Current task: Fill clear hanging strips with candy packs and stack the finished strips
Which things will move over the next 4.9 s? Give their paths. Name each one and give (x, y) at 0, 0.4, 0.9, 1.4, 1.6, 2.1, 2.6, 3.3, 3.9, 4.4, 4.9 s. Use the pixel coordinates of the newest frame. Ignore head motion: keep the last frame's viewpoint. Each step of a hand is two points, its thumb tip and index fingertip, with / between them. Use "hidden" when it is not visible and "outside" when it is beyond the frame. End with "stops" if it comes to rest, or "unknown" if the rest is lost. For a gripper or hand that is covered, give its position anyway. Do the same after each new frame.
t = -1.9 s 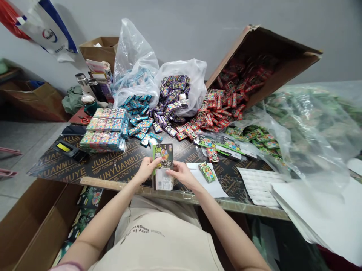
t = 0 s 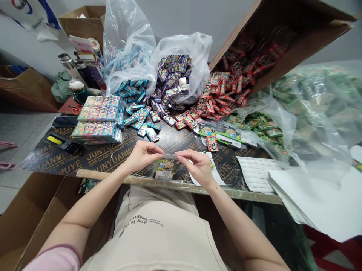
clear hanging strip with green card: (166, 166) (164, 164) (137, 159) (133, 158) (133, 158) (134, 159) (134, 159) (140, 157) (142, 157) stops
blue candy pack: (152, 135) (152, 135) (151, 134) (158, 154) (159, 157) (156, 159) (158, 159) (163, 153) (163, 156) hidden hidden
purple candy pack: hidden hidden hidden (169, 120) (169, 120) (169, 120) (169, 120) (169, 120) (169, 120) (169, 120) (158, 129)
left hand: (164, 156)/(165, 156) (161, 154)/(161, 155) (118, 155)/(116, 155) (160, 154)/(159, 159) (159, 153)/(159, 160) (162, 158)/(161, 156) (161, 161)/(157, 155) (148, 170)/(149, 147) (148, 167)/(151, 147) (149, 164)/(150, 145) (152, 144)/(150, 139)
right hand: (179, 157)/(175, 157) (176, 157)/(172, 152) (153, 142)/(155, 132) (161, 164)/(165, 139) (159, 168)/(161, 145) (158, 172)/(166, 143) (161, 168)/(162, 145) (165, 161)/(165, 143) (164, 165)/(161, 146) (161, 151)/(163, 133) (162, 133)/(161, 128)

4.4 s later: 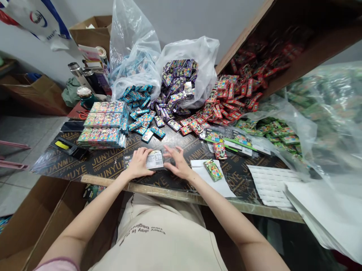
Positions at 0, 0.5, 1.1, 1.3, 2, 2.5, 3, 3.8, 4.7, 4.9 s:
purple candy pack: (174, 125) (162, 136) (175, 157) (169, 161) hidden hidden hidden hidden hidden hidden
red candy pack: (219, 151) (219, 151) (219, 151) (219, 151) (221, 150) (169, 163) (173, 160) hidden hidden hidden
green candy pack: hidden hidden hidden hidden hidden hidden hidden (251, 128) (173, 158) (167, 163)
left hand: (152, 171)/(153, 151) (156, 151)/(153, 146) (159, 172)/(158, 150) (153, 173)/(155, 148) (159, 171)/(160, 149) (174, 168)/(171, 170) (154, 173)/(156, 148) (158, 172)/(159, 154) (153, 172)/(156, 147) (154, 173)/(155, 146)
right hand: (165, 158)/(167, 140) (166, 140)/(165, 134) (172, 165)/(174, 148) (168, 170)/(170, 151) (216, 151)/(228, 140) (170, 171)/(174, 149) (175, 167)/(174, 151) (243, 128)/(257, 125) (170, 166)/(175, 148) (166, 173)/(165, 150)

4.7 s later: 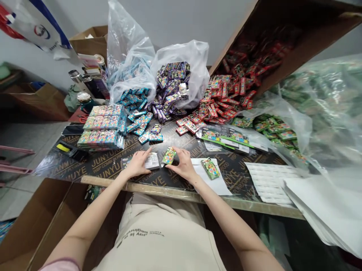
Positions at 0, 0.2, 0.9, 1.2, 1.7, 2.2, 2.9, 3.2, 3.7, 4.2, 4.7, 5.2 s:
clear hanging strip with green card: (143, 162) (148, 162) (164, 168) (166, 168) (168, 169) (167, 171) (168, 170) (168, 171) (167, 171) (166, 170) (166, 170) (148, 157)
green candy pack: (169, 157) (163, 162) hidden hidden hidden hidden hidden hidden hidden hidden hidden hidden
green candy pack: (210, 169) (210, 169) (210, 169) (210, 169) (210, 169) (210, 169) (204, 175) stops
left hand: (150, 172)/(152, 147) (151, 173)/(151, 146) (158, 148)/(158, 149) (161, 150)/(160, 150) (165, 156)/(163, 157) (167, 157)/(171, 160) (167, 157)/(172, 160) (167, 158)/(172, 160) (167, 158)/(170, 160) (164, 159)/(165, 160) (167, 159)/(167, 158) (172, 165)/(174, 155)
right hand: (167, 165)/(170, 147) (162, 171)/(161, 149) (175, 146)/(180, 140) (174, 150)/(175, 148) (173, 154)/(174, 155) (214, 159)/(212, 155) (213, 162)/(211, 162) (215, 164)/(210, 163) (222, 163)/(218, 164) (165, 156)/(171, 157) (164, 154)/(166, 148) (213, 164)/(211, 162)

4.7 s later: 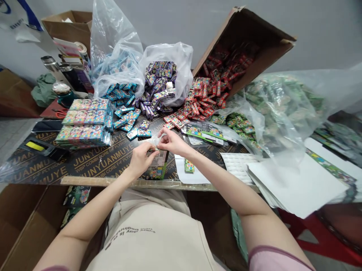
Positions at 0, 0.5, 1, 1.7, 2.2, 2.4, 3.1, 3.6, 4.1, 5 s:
clear hanging strip with green card: (157, 162) (138, 152) (142, 155) (143, 156) (150, 156) (152, 159) (155, 164) (157, 170) (158, 174) (153, 168)
left hand: (158, 151)/(158, 150) (162, 157)/(164, 148) (177, 163)/(183, 158) (161, 168)/(166, 155) (151, 146)/(153, 136) (150, 147)/(151, 140) (156, 148)/(156, 148) (155, 152)/(155, 153) (155, 156)/(159, 157) (152, 162)/(153, 158)
right hand: (155, 146)/(157, 140) (196, 155)/(194, 154) (197, 154)/(194, 155) (216, 143)/(216, 145) (173, 139)/(177, 132) (157, 145)/(161, 137) (161, 147)/(166, 137) (162, 152)/(166, 139) (158, 157)/(165, 154) (169, 143)/(170, 137)

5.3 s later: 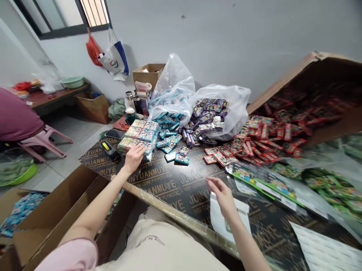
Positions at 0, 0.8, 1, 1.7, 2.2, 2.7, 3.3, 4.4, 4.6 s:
clear hanging strip with green card: (261, 185) (261, 181) (265, 183) (198, 166) (193, 180) (186, 188) (188, 176) (193, 195) (192, 196)
left hand: (145, 155)/(150, 150) (197, 184)/(200, 182) (200, 186)/(203, 184) (202, 174)/(205, 168) (189, 186)/(198, 188) (187, 188)/(192, 187) (185, 175)/(180, 182) (194, 189)/(195, 186) (193, 185)/(192, 182)
right hand: (210, 181)/(208, 179) (258, 186)/(252, 178) (260, 186)/(252, 182) (202, 172)/(196, 159) (196, 171)/(204, 163) (192, 186)/(190, 166) (190, 183)/(187, 176) (205, 186)/(202, 184) (203, 187)/(201, 185)

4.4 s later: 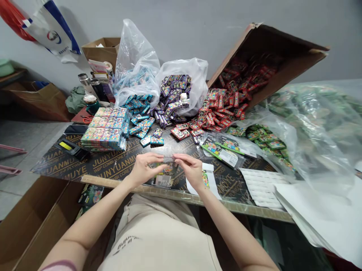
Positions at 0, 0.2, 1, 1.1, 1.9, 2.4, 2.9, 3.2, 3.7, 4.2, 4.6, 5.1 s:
clear hanging strip with green card: (165, 169) (165, 171) (153, 155) (153, 160) (133, 163) (132, 163) (133, 163) (134, 163) (131, 167) (133, 164) (133, 167) (134, 169)
blue candy pack: (157, 141) (157, 141) (157, 141) (157, 141) (152, 150) (158, 159) (154, 161) (154, 159) (150, 163) (147, 157) (147, 157) hidden
purple candy pack: (158, 132) (158, 132) (158, 132) (158, 132) (158, 132) (158, 132) (158, 132) (158, 132) (158, 132) (158, 132) (158, 133) (156, 143)
left hand: (165, 164)/(165, 161) (164, 160)/(163, 158) (138, 147)/(135, 144) (139, 153)/(132, 144) (148, 153)/(147, 151) (148, 172)/(149, 152) (141, 172)/(142, 148) (141, 173)/(139, 147) (141, 178)/(151, 161) (143, 173)/(146, 148) (146, 176)/(155, 159) (149, 177)/(155, 166)
right hand: (175, 159)/(173, 157) (173, 159)/(172, 158) (172, 169)/(175, 155) (171, 165)/(171, 159) (153, 151)/(150, 150) (158, 169)/(158, 152) (156, 172)/(155, 154) (156, 172)/(156, 155) (154, 178)/(152, 162) (152, 171)/(153, 154) (155, 141)/(158, 128) (155, 146)/(162, 133)

